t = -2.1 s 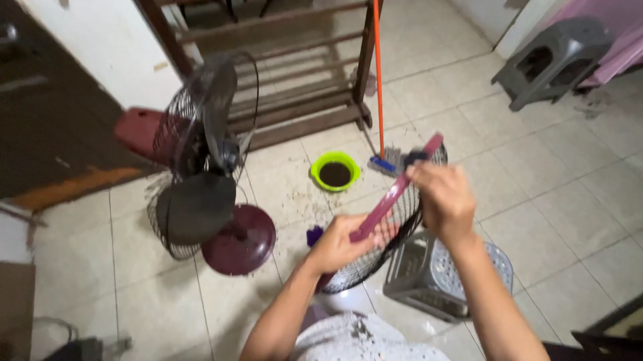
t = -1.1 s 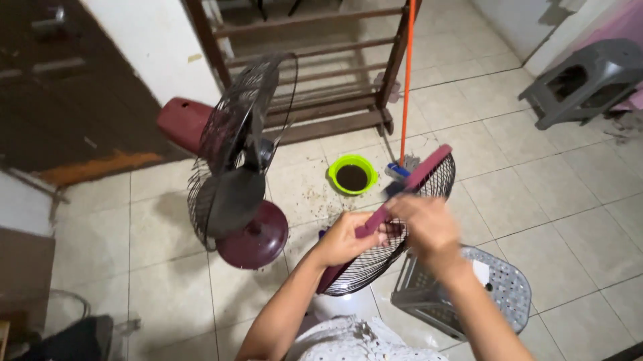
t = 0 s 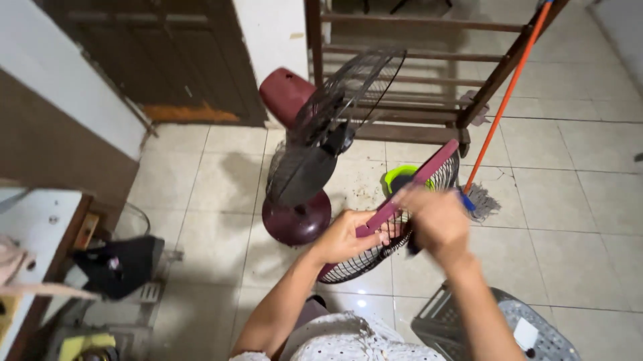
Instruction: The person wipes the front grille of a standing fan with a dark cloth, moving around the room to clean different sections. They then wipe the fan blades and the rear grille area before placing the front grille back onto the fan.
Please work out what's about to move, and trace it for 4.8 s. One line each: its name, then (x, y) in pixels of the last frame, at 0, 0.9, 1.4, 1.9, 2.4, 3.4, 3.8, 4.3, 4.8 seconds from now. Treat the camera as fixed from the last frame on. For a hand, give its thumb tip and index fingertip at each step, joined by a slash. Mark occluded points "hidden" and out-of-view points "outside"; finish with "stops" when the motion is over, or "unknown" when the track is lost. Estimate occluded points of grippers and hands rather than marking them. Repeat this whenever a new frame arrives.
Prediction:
fan front grille with maroon rim: (390, 217) (431, 263) (439, 296) (424, 283) (453, 287) (453, 275) (444, 277) (428, 277) (378, 305)
dark cloth: (404, 189) (432, 278) (501, 196) (505, 209) (546, 232) (486, 319) (456, 283) (437, 278) (385, 291)
left hand: (383, 239)/(395, 226) (417, 302)/(417, 287) (407, 345)/(416, 313) (377, 344)/(395, 319) (437, 304)/(453, 272) (439, 312)/(439, 303) (431, 315)/(432, 302) (420, 314)/(424, 297) (388, 332)/(387, 315)
right hand: (415, 212)/(402, 204) (445, 294)/(434, 292) (495, 189)/(484, 171) (488, 228)/(491, 207) (513, 243)/(523, 207) (484, 296)/(470, 289) (467, 297)/(455, 293) (454, 297)/(440, 299) (406, 306)/(393, 309)

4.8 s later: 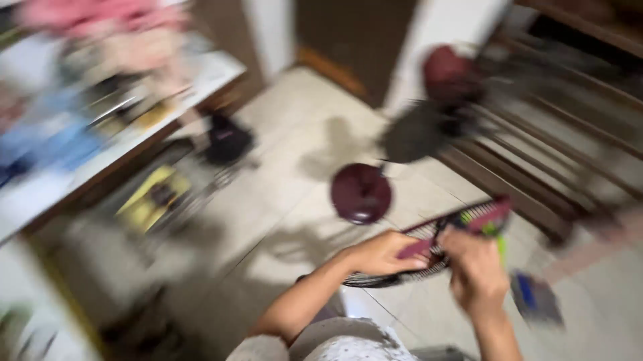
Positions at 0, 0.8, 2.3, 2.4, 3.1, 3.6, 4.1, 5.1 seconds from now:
fan front grille with maroon rim: (427, 246) (326, 218) (328, 196) (331, 206) (411, 252) (521, 290) (631, 329) outside
dark cloth: (449, 227) (369, 151) (376, 147) (383, 165) (458, 263) (552, 311) outside outside
left hand: (424, 267)/(428, 260) (331, 236)/(334, 229) (313, 224)/(321, 218) (316, 229)/(325, 221) (388, 275)/(397, 269) (498, 301)/(504, 298) (607, 333)/(615, 335) outside
right hand: (457, 250)/(449, 240) (366, 152)/(362, 147) (374, 171)/(365, 155) (365, 193)/(355, 180) (487, 254)/(477, 240) (556, 303)/(583, 301) outside outside

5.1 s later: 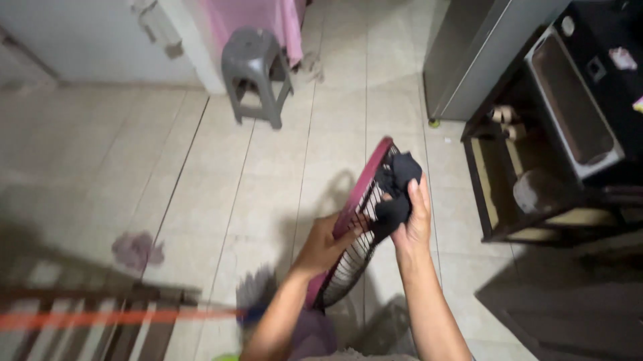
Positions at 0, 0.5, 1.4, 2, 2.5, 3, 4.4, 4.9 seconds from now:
fan front grille with maroon rim: (357, 223) (347, 86) outside outside outside outside outside outside
dark cloth: (396, 193) (394, 90) outside outside outside outside outside outside
left hand: (360, 231)/(365, 220) (344, 99)/(351, 94) outside outside outside outside outside outside
right hand: (412, 183)/(409, 166) (403, 79)/(408, 82) outside outside outside outside outside outside

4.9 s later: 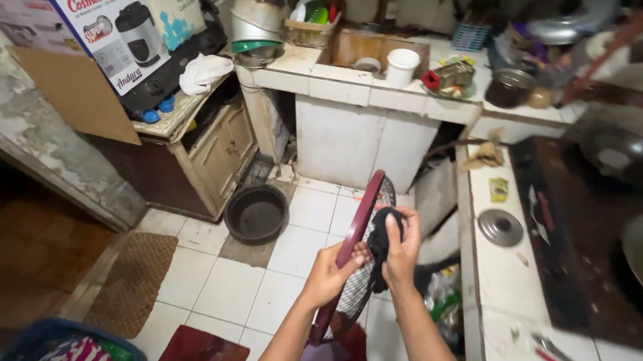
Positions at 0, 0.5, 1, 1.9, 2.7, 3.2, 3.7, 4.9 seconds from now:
fan front grille with maroon rim: (356, 256) (336, 129) (330, 94) (336, 96) (317, 104) (325, 99) (324, 96) (307, 71)
dark cloth: (383, 241) (358, 111) (339, 72) (350, 35) (316, 113) (319, 99) (317, 91) (306, 59)
yellow soap packet: hidden (454, 59) (454, 59) (454, 59) (457, 47) (452, 34) (443, 34) (333, 9)
left hand: (361, 257)/(366, 251) (348, 124)/(350, 120) (334, 83)/(334, 83) (330, 101)/(327, 102) (316, 112)/(313, 115) (322, 101)/(319, 104) (323, 95)/(322, 103) (309, 63)/(307, 68)
right hand: (390, 217)/(393, 209) (362, 93)/(365, 90) (342, 56)/(340, 58) (351, 37)/(342, 27) (451, 53)/(461, 62) (451, 46)/(459, 44) (447, 34)/(453, 33) (346, 42)/(341, 38)

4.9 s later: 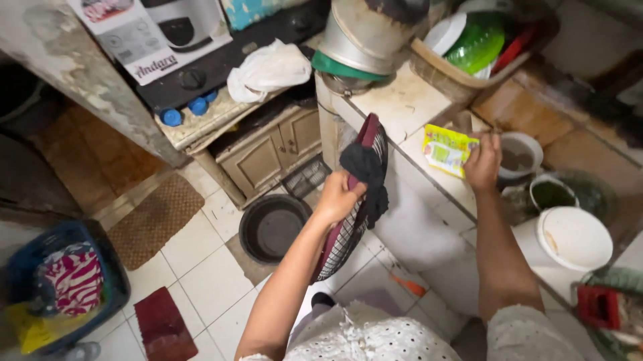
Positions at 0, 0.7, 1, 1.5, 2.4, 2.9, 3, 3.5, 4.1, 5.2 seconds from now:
fan front grille with maroon rim: (354, 199) (359, 194) (361, 197) (360, 209) (357, 206) (359, 204) (363, 203) (366, 203) (359, 201) (308, 217)
dark cloth: (366, 175) (369, 173) (368, 177) (367, 187) (367, 179) (444, 193) (452, 190) (427, 190) (433, 193) (341, 165)
yellow soap packet: (449, 150) (463, 165) (472, 176) stops
left hand: (365, 188)/(359, 191) (368, 184)/(363, 189) (368, 186)/(362, 194) (366, 196)/(365, 199) (368, 197)/(363, 199) (373, 187)/(373, 184) (376, 188)/(376, 186) (378, 192)/(380, 192) (368, 190)/(369, 189) (319, 213)/(314, 195)
right hand: (478, 149)/(473, 139) (431, 190)/(456, 178) (431, 188)/(451, 173) (423, 180)/(438, 158) (374, 192)/(381, 157) (458, 166)/(459, 165) (457, 169)/(461, 166) (432, 179)/(433, 167) (437, 187)/(435, 175) (347, 145)/(329, 134)

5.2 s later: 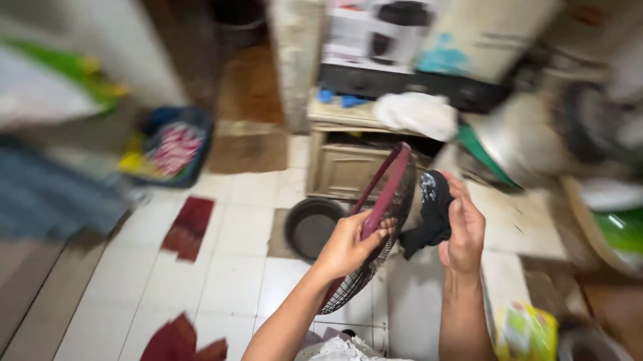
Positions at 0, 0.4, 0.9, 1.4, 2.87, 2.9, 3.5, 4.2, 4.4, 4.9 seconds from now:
fan front grille with maroon rim: (372, 229) (234, 234) (63, 301) outside outside outside outside outside outside outside
dark cloth: (430, 213) (233, 201) (49, 262) outside outside outside outside outside outside outside
left hand: (383, 232)/(389, 217) (251, 239)/(255, 225) (75, 296)/(78, 282) outside outside outside outside outside outside outside
right hand: (449, 201)/(440, 183) (249, 205)/(233, 196) (48, 244)/(11, 249) outside outside outside outside outside outside outside

